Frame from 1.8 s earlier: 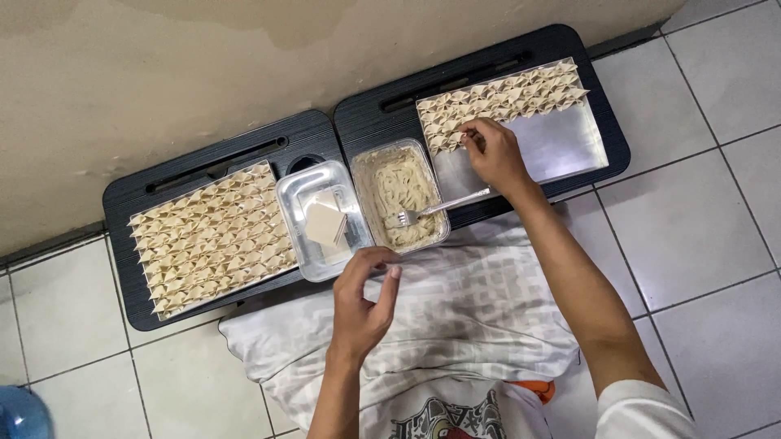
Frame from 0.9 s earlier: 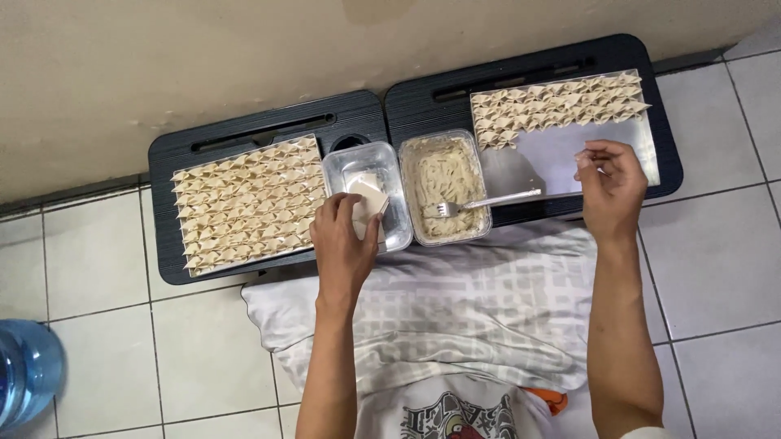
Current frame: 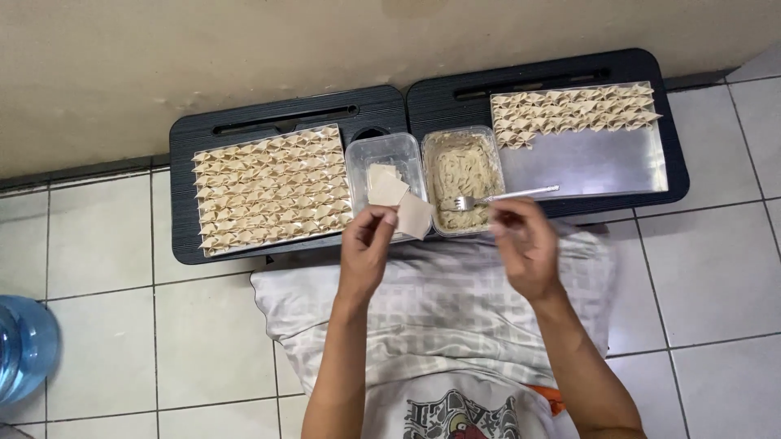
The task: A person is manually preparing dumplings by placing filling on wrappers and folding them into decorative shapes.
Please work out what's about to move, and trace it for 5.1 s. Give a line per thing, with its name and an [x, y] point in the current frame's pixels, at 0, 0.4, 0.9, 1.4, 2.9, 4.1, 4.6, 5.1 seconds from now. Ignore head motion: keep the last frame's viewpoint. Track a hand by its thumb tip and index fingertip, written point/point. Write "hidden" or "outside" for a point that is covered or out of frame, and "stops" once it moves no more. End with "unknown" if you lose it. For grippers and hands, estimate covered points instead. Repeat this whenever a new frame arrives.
metal fork: [504, 196] [504, 196] [504, 196] [504, 196] [493, 184] [493, 227] [514, 204] [521, 202]
square dumpling wrapper: [414, 216] [440, 245] [441, 252] [443, 237] [412, 219] stops
left hand: [394, 216]/[400, 224] [417, 236]/[423, 247] [450, 256]/[457, 256] [439, 236]/[454, 241] [409, 219]/[426, 224] [408, 217]/[425, 219] [411, 219]/[426, 224] [413, 220]/[428, 230]
right hand: [493, 223]/[491, 203] [456, 242]/[452, 229] [457, 249]/[455, 237] [541, 206]/[567, 196] [487, 185]/[482, 182] [490, 224]/[479, 224] [509, 200]/[499, 199] [520, 198]/[512, 207]

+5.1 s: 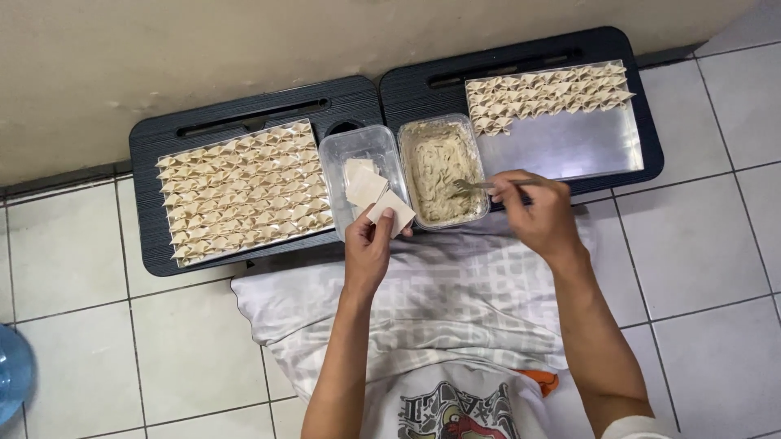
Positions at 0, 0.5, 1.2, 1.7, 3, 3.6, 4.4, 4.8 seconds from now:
metal fork: [498, 184] [525, 195] [506, 230] [508, 249] [487, 190] [496, 179] [506, 209] [504, 223]
square dumpling wrapper: [392, 213] [411, 221] [405, 221] [411, 218] [390, 216] [392, 214] [408, 216] [404, 216]
left hand: [391, 209]/[407, 218] [392, 222]/[415, 239] [392, 223]/[419, 241] [401, 227]/[426, 232] [378, 222]/[399, 216] [379, 223]/[401, 226] [395, 221]/[418, 237] [393, 227]/[417, 228]
right hand: [497, 180]/[489, 189] [550, 186]/[526, 190] [531, 229]/[507, 225] [524, 252]/[507, 251] [491, 192]/[478, 185] [503, 179]/[488, 176] [529, 207]/[507, 202] [523, 226]/[506, 220]

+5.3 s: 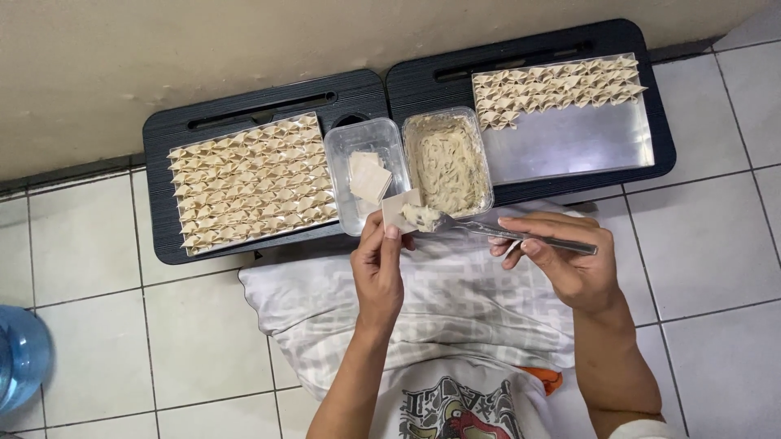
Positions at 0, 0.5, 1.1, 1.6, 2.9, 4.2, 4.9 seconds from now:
metal fork: [506, 233] [505, 243] [512, 259] [512, 233] [522, 240] [525, 249] [514, 231]
square dumpling wrapper: [403, 212] [405, 219] [408, 225] [408, 227] [408, 228] [415, 232] [416, 230]
left hand: [394, 225]/[418, 215] [400, 228]/[424, 235] [401, 228]/[418, 261] [392, 232]/[416, 243] [400, 244]/[426, 250] [399, 239]/[424, 235] [402, 235]/[423, 243]
right hand: [522, 239]/[505, 224] [528, 245]/[504, 241] [516, 264]/[504, 259] [541, 239]/[521, 234] [558, 245]/[539, 238] [545, 265]/[530, 253] [544, 236]/[522, 225]

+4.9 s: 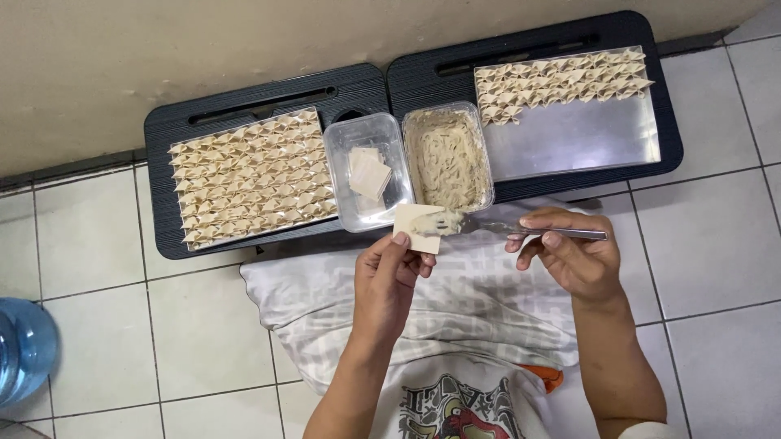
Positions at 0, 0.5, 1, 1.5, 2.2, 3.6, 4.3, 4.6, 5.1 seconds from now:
metal fork: [517, 229] [534, 242] [538, 247] [549, 271] [526, 204] [502, 195] stops
square dumpling wrapper: [417, 228] [418, 227] [419, 226] [416, 226] [409, 224] [432, 241] [441, 244] stops
left hand: [403, 233]/[425, 241] [411, 245]/[435, 254] [407, 243]/[434, 251] [400, 242]/[427, 238] [389, 234]/[407, 216] [407, 241]/[425, 227] [446, 259]/[446, 238] [442, 251]/[446, 241] [442, 250]/[446, 245]
right hand: [549, 235]/[527, 223] [567, 252]/[543, 231] [577, 255]/[557, 243] [561, 289]/[551, 275] [527, 204]/[517, 201] [440, 260]/[445, 255] [456, 239]/[461, 240] [457, 234]/[462, 237] [455, 235]/[460, 231]

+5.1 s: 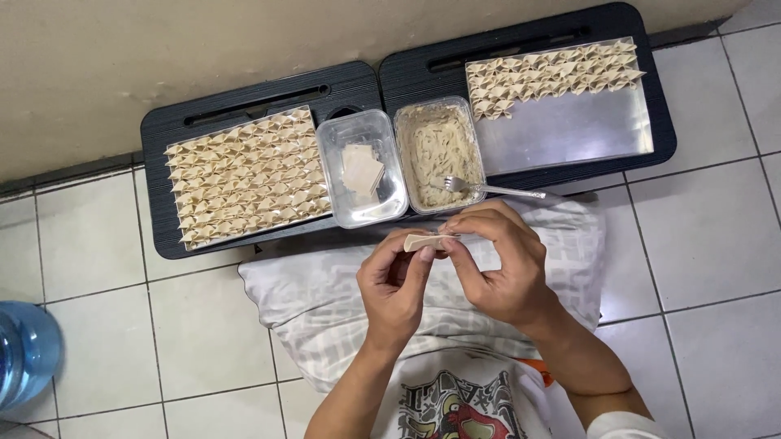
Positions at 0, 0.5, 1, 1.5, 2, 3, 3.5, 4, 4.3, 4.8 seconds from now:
left hand: [432, 246]/[436, 241] [431, 251]/[437, 249] [445, 241]/[448, 246] [439, 240]/[442, 250] [437, 241]/[440, 246] [439, 239]/[441, 243] [442, 238]/[444, 242] [448, 236]/[449, 242] [447, 236]/[449, 241] [443, 240]/[441, 234]

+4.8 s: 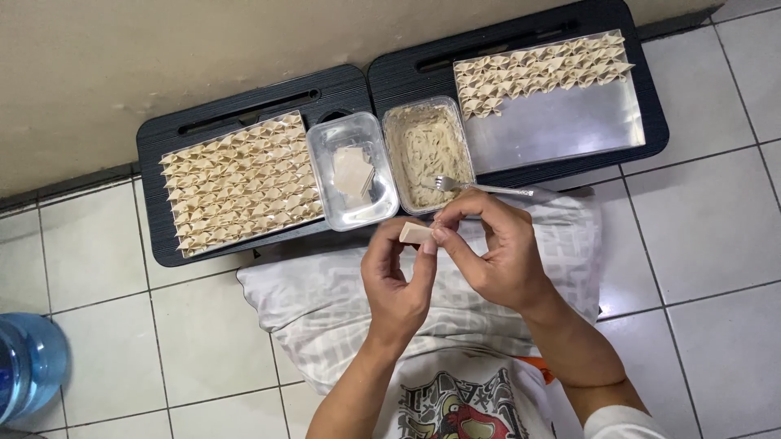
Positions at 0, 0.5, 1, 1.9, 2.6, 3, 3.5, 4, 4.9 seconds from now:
square dumpling wrapper: [419, 234] [428, 241] [436, 255] [448, 270] [448, 274] [447, 274] [448, 271] [449, 271] [432, 244]
left hand: [432, 239]/[430, 234] [423, 252]/[429, 252] [428, 261]/[439, 263] [440, 266]/[437, 271] [440, 268]/[433, 276] [441, 268]/[434, 276] [439, 265]/[442, 273] [444, 265]/[436, 266] [436, 254]/[429, 253]
right hand: [433, 229]/[438, 223] [443, 228]/[443, 219] [445, 239]/[446, 230] [447, 261]/[444, 250] [445, 265]/[444, 254] [445, 264]/[443, 253] [445, 263]/[445, 251] [447, 264]/[447, 255] [443, 248]/[449, 226]

